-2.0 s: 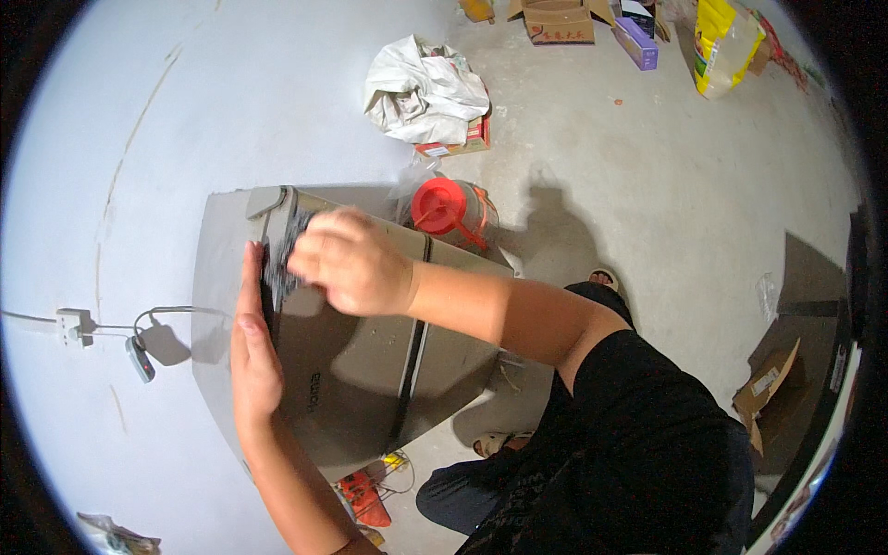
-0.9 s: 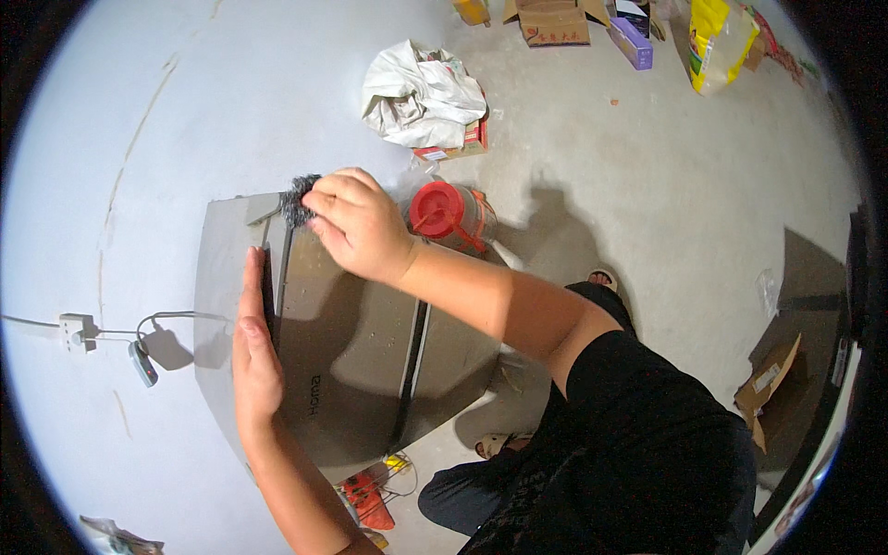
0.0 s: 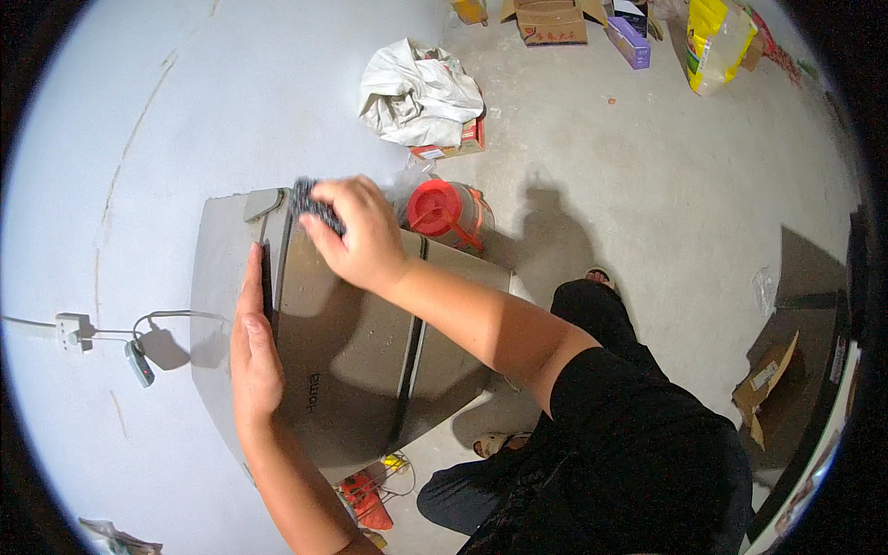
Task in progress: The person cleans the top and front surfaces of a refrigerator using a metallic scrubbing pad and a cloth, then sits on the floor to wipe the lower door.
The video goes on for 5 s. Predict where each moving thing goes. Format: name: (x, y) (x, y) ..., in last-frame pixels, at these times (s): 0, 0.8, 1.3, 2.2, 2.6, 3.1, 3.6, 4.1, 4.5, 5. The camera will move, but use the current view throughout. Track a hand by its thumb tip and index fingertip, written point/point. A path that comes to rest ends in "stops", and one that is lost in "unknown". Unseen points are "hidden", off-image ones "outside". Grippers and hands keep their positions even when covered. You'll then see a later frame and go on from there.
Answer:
steel wool scrubbing pad: (316, 207) (295, 187) (313, 226) (325, 278) (316, 296) (316, 384) (358, 385) (397, 290) (415, 243) (369, 211)
right hand: (305, 232)/(313, 214) (298, 208)/(323, 219) (318, 233)/(334, 235) (326, 284)/(339, 280) (319, 299)/(332, 296) (327, 389)/(346, 378) (358, 395)/(369, 387) (389, 314)/(401, 280) (401, 281)/(420, 238) (363, 248)/(376, 203)

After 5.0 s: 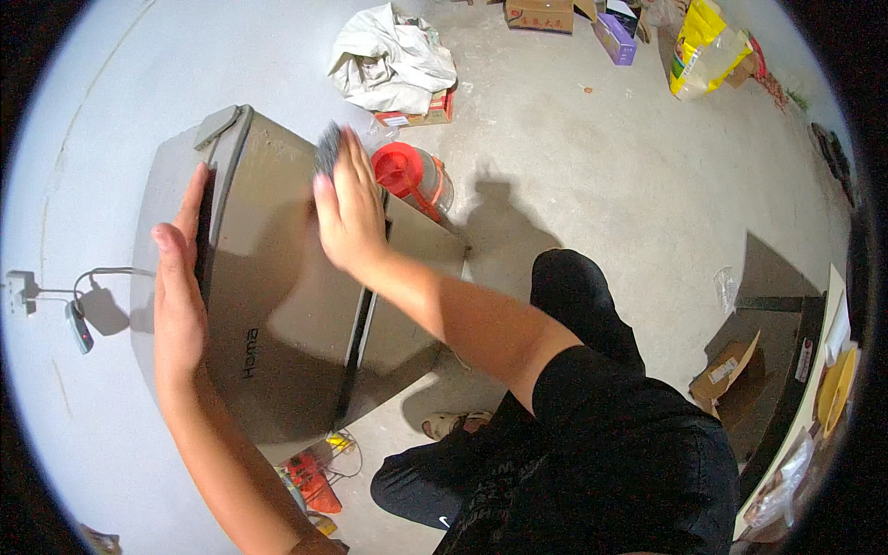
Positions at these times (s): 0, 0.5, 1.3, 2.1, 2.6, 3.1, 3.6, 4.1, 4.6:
steel wool scrubbing pad: (329, 153) (289, 159) (205, 408) (251, 424) (305, 425) (294, 432) (244, 429) (243, 425) (213, 417)
left hand: (153, 223)/(204, 179) (92, 235)/(183, 168) (182, 425)/(164, 393) (247, 484)/(226, 436) (303, 415)/(286, 396) (341, 392)/(291, 405) (355, 388)/(297, 404) (362, 386)/(312, 388) (354, 390)/(307, 390)
right hand: (318, 193)/(337, 146) (276, 220)/(282, 155) (230, 410)/(188, 407) (280, 425)/(252, 438) (322, 428)/(306, 436) (325, 439)/(305, 451) (294, 442)/(275, 449) (262, 433)/(234, 416) (231, 423)/(203, 409)

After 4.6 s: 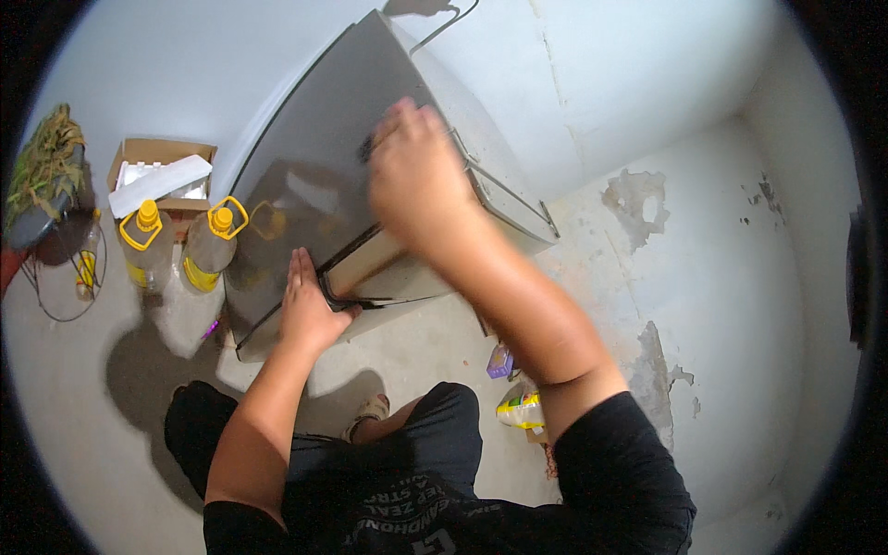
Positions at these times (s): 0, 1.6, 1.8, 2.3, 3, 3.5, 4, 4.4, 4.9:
steel wool scrubbing pad: (369, 147) (361, 137) (377, 121) (422, 144) (420, 128) (393, 82) (398, 100) (415, 191) (395, 76)
left hand: (351, 308)/(299, 248) (374, 135)/(356, 105) (378, 129)/(369, 91) (410, 147)/(419, 108) (417, 141)/(429, 102) (394, 70)/(404, 46) (407, 118)/(408, 85) (428, 220)/(424, 168) (393, 61)/(393, 41)
right hand: (374, 179)/(377, 136) (432, 210)/(406, 185) (432, 200)/(443, 201) (443, 187)/(467, 195) (452, 180)/(475, 193) (448, 170)/(471, 185) (447, 172)/(473, 184) (459, 133)/(452, 139) (460, 124)/(428, 99)

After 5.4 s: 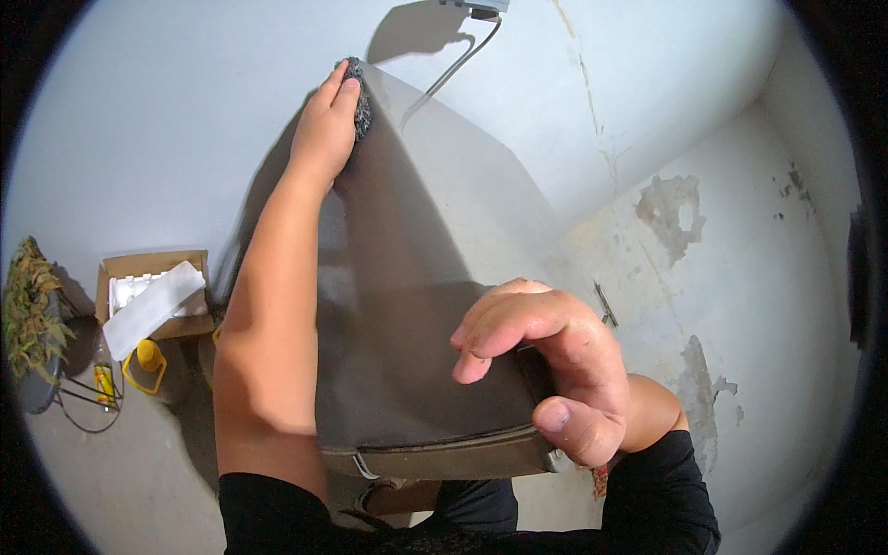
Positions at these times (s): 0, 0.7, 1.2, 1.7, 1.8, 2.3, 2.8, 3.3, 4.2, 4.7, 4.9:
steel wool scrubbing pad: (358, 101) (454, 409) (352, 138) (368, 233) (400, 303) (435, 251) (339, 114) (443, 411) (317, 145) (398, 413) (383, 383)
left hand: (348, 79)/(345, 65) (461, 421)/(446, 351) (346, 120)/(334, 102) (367, 235)/(351, 185) (408, 322)/(388, 256) (443, 266)/(421, 191) (331, 97)/(323, 88) (446, 425)/(417, 360) (304, 130)/(300, 121) (398, 421)/(367, 365) (377, 381)/(348, 329)
right hand: (533, 414)/(479, 344) (537, 374)/(473, 289) (543, 392)/(484, 312) (522, 379)/(460, 294) (517, 364)/(462, 286) (532, 335)/(471, 251) (546, 363)/(479, 270) (539, 303)/(474, 220) (574, 357)/(515, 252) (548, 308)/(485, 211) (552, 312)/(499, 216)

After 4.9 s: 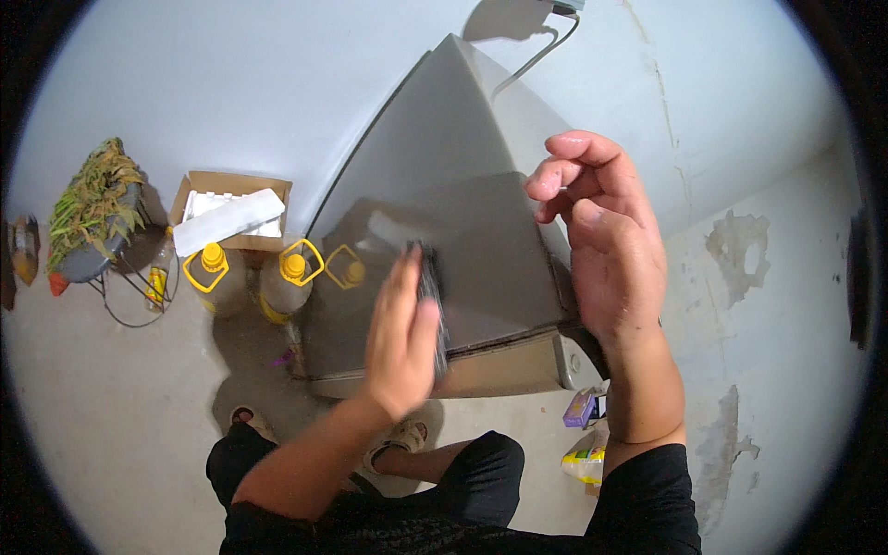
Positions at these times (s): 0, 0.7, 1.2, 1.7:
steel wool scrubbing pad: (430, 305) (393, 138) (418, 329) (392, 129)
left hand: (425, 300)/(412, 250) (391, 126)/(389, 114) (415, 336)/(399, 285) (390, 123)/(384, 112)
right hand: (582, 214)/(546, 138) (598, 210)/(569, 151) (613, 211)/(563, 131) (626, 250)/(600, 162)

